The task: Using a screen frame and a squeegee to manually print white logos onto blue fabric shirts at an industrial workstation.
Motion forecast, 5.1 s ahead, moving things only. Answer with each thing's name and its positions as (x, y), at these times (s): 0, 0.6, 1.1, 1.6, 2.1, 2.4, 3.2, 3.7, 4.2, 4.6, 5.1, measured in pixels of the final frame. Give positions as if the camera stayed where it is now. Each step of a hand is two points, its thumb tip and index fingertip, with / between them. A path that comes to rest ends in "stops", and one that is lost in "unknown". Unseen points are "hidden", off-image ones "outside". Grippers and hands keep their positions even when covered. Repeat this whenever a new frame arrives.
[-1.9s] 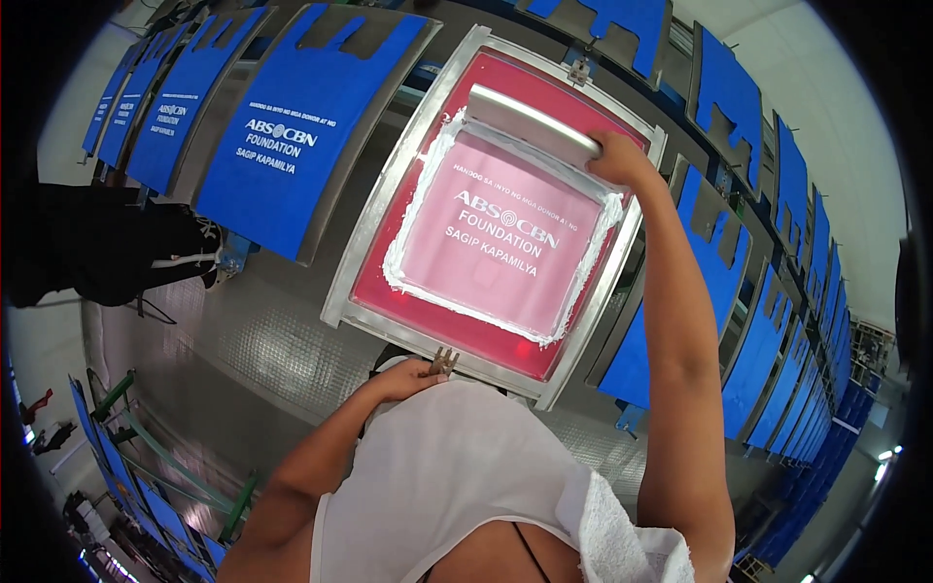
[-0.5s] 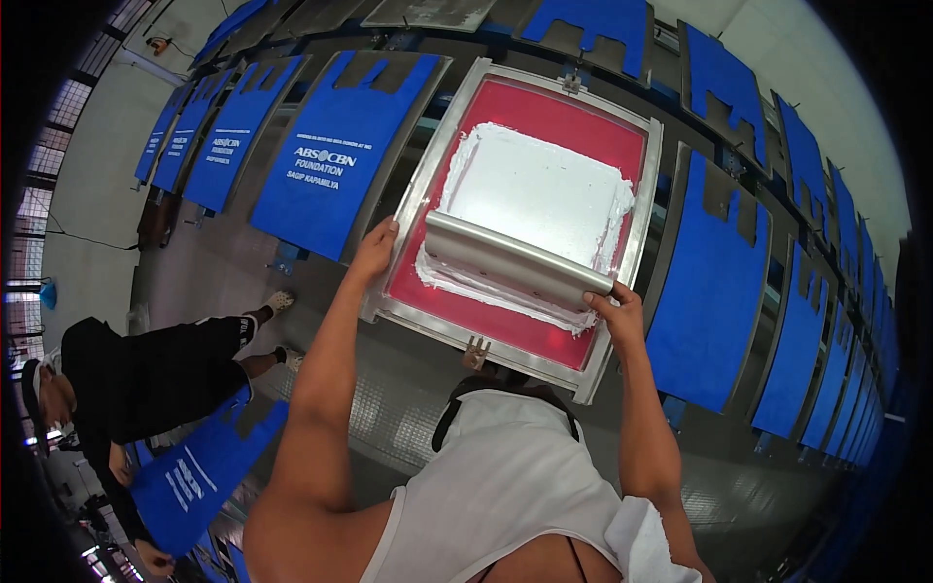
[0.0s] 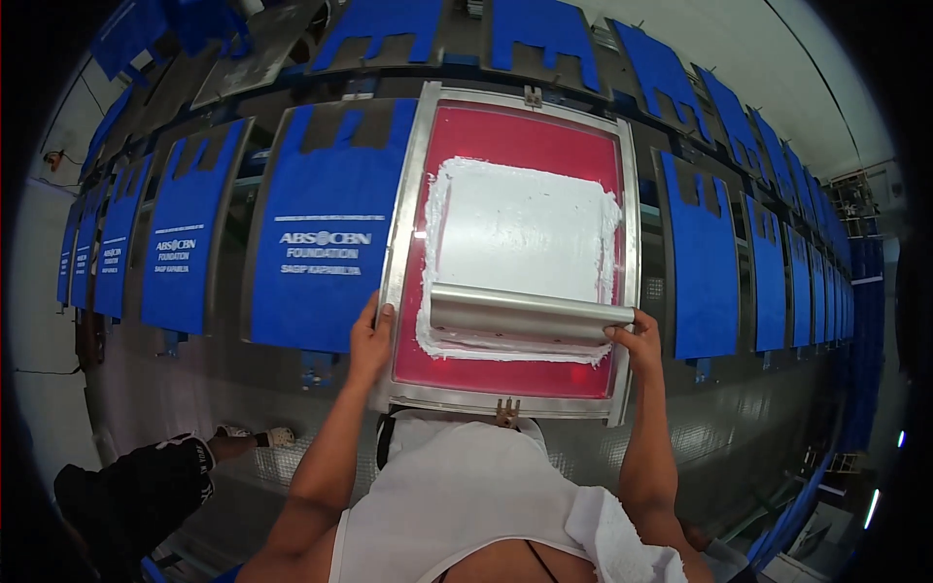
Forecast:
metal-handled squeegee: (531, 313) (525, 304) (520, 305) (517, 358) (515, 264) (515, 377) (516, 282) (518, 211) (509, 345) (521, 180) (507, 164)
left hand: (386, 306)/(380, 293) (383, 304)/(375, 293) (382, 301)/(375, 289) (443, 361)/(446, 343) (443, 281)/(452, 260) (442, 385)/(446, 366) (443, 293)/(441, 268) (459, 216)/(454, 202) (438, 353)/(450, 330) (465, 180)/(455, 159) (504, 423)/(501, 435)
right hand: (607, 333)/(607, 317) (604, 323)/(605, 304) (602, 325)/(602, 309) (595, 372)/(587, 351) (582, 284)/(574, 268) (592, 385)/(582, 365) (597, 296)/(582, 277) (586, 235)/(577, 222) (585, 362)/(575, 341) (597, 197)/(582, 182) (578, 178)/(559, 164)

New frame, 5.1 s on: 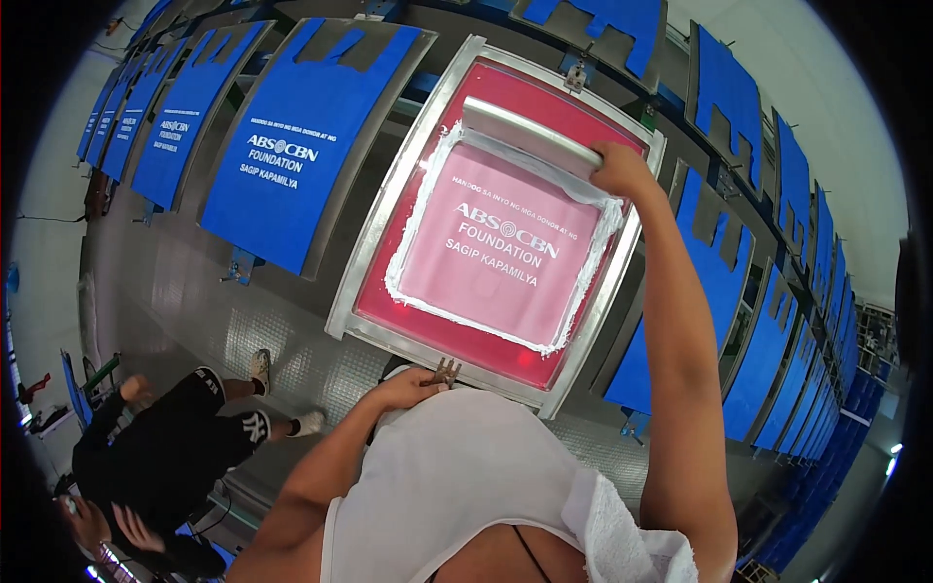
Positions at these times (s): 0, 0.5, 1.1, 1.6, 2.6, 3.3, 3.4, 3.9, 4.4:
aluminum screen printing frame with red mesh: (503, 222) (506, 216) (498, 221) (509, 234) (597, 274) stops
metal-handled squeegee: (535, 137) (494, 241) (473, 303) (500, 289) (595, 316) (589, 331) (583, 341) (624, 266) (573, 377)
left hand: (447, 385)/(442, 396) (453, 383)/(442, 401) (437, 364)/(417, 372) (361, 245)/(362, 231) (492, 270)/(481, 257) (490, 278)/(478, 262) (497, 292)/(490, 270) (564, 253)/(579, 235) (517, 366)/(532, 348)
right hand: (600, 174)/(588, 155) (551, 282)/(539, 247) (556, 344)/(565, 324) (578, 332)/(583, 319) (650, 355)/(655, 342) (643, 368)/(648, 354) (639, 378)/(643, 362) (664, 310)/(666, 299) (621, 407)/(622, 387)

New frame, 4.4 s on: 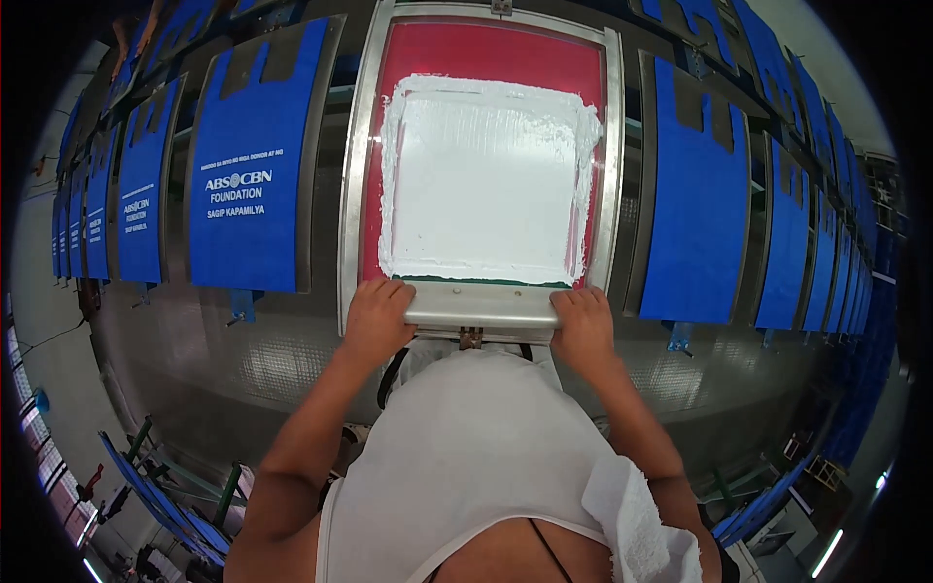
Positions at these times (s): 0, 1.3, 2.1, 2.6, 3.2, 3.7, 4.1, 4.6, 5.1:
aluminum screen printing frame with red mesh: (485, 168) (485, 168) (485, 168) (480, 174) (483, 161) (471, 169) (478, 172) (674, 218) (679, 214)
metal-handled squeegee: (481, 306) (493, 122) (494, 108) (478, 78) (470, 268) (470, 263) (478, 234) (686, 279) (695, 261)
left hand: (406, 316)/(411, 290) (424, 134)/(417, 118) (426, 116)/(423, 96) (472, 353)/(471, 362) (482, 347)/(477, 370) (461, 336)/(448, 354) (320, 240)/(316, 231) (574, 258)/(556, 241) (593, 251)/(569, 238)
right hand: (569, 322)/(559, 298) (575, 149)/(564, 132) (578, 132)/(565, 115) (566, 99)/(547, 76) (537, 288)/(518, 264) (565, 280)/(569, 261) (563, 250)/(564, 234) (735, 303)/(737, 289) (740, 281)/(739, 266)

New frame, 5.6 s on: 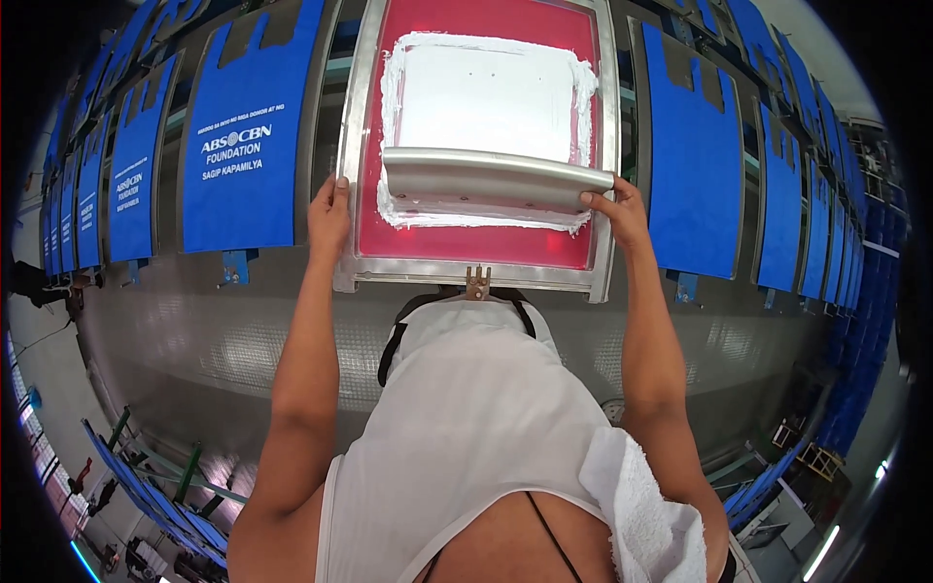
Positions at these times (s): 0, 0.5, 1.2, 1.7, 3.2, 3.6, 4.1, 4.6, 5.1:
metal-handled squeegee: (496, 178) (496, 196) (491, 243) (488, 111) (492, 83) (493, 30) (477, 33) (491, 248) (492, 179)
left hand: (345, 180)/(339, 174) (409, 190)/(410, 176) (410, 260)/(417, 232) (414, 125)/(420, 105) (426, 85)/(424, 69) (426, 182)/(415, 173) (493, 302)/(485, 326) (491, 290)/(477, 318) (359, 217)/(350, 223)
right hand: (584, 198)/(587, 182) (587, 219)/(576, 200) (577, 260)/(565, 237) (572, 137)/(558, 119) (575, 107)/(563, 92) (587, 46)/(568, 33) (546, 46)/(522, 31) (544, 264)/(529, 240) (578, 204)/(579, 186)

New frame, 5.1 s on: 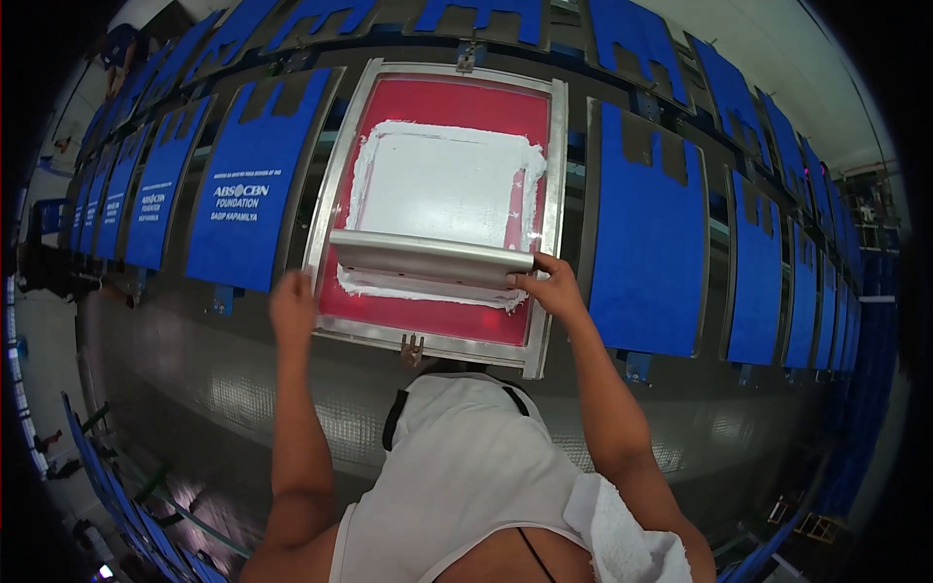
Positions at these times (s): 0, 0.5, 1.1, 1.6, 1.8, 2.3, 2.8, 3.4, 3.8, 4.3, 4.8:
aluminum screen printing frame with red mesh: (442, 210) (530, 218) (632, 249) (628, 255) (626, 253) (624, 242) stops
metal-handled squeegee: (432, 258) (541, 271) (647, 296) (644, 288) (644, 287) (641, 319) (654, 223) (689, 267) (697, 258) (660, 219) (660, 308)
left hand: (318, 281)/(313, 286) (383, 265)/(375, 252) (538, 288)/(524, 275) (542, 277)/(523, 265) (544, 279)/(525, 266) (558, 295)/(539, 267) (603, 222)/(613, 205) (666, 204)/(683, 203) (690, 195)/(704, 201) (601, 209)/(612, 197) (602, 319)/(614, 295)
right hand: (510, 283)/(516, 265) (622, 294)/(623, 278) (702, 313)/(701, 297) (702, 307)/(700, 293) (701, 304)/(699, 290) (699, 333)/(700, 312) (697, 259)/(693, 242) (683, 341)/(693, 320) (684, 316)/(695, 304) (701, 258)/(701, 239) (706, 329)/(703, 312)

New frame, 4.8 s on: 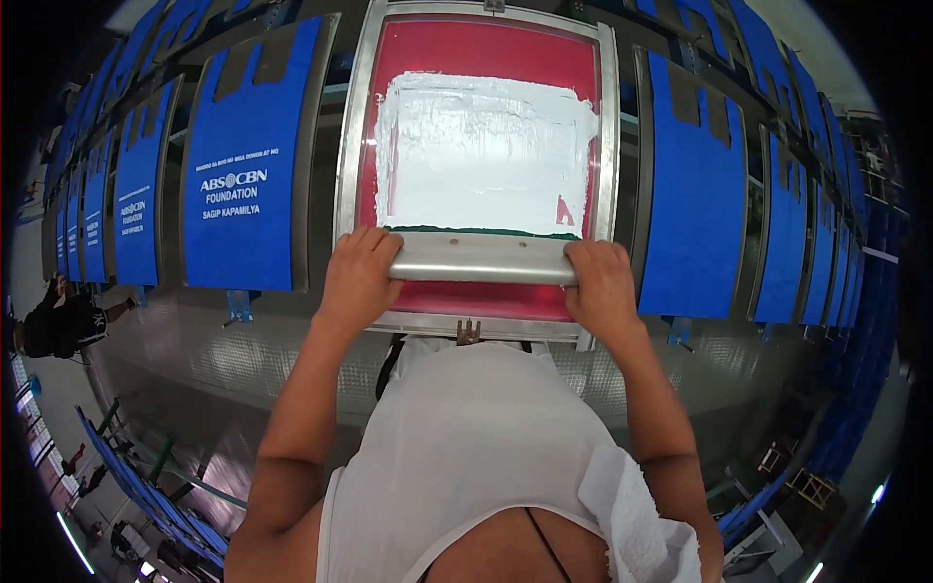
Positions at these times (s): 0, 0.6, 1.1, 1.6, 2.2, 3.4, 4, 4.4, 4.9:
aluminum screen printing frame with red mesh: (480, 168) (480, 168) (480, 168) (480, 168) (480, 168) (473, 169) (468, 170) (470, 171) (511, 164)
metal-handled squeegee: (481, 257) (475, 278) (478, 241) (488, 125) (480, 180) (465, 150) (474, 260) (481, 218) (516, 224)
left hand: (391, 276)/(399, 246) (397, 296)/(405, 266) (391, 250)/(400, 223) (412, 136)/(413, 117) (403, 192)/(409, 169) (482, 352)/(480, 371) (461, 335)/(449, 352) (332, 228)/(326, 220) (366, 217)/(364, 203)
right hand: (580, 284)/(570, 260) (552, 303)/(543, 273) (570, 263)/(558, 232) (572, 154)/(561, 132) (566, 208)/(554, 188) (541, 171)/(516, 140) (568, 278)/(573, 253) (569, 235)/(571, 221) (594, 254)/(600, 233)

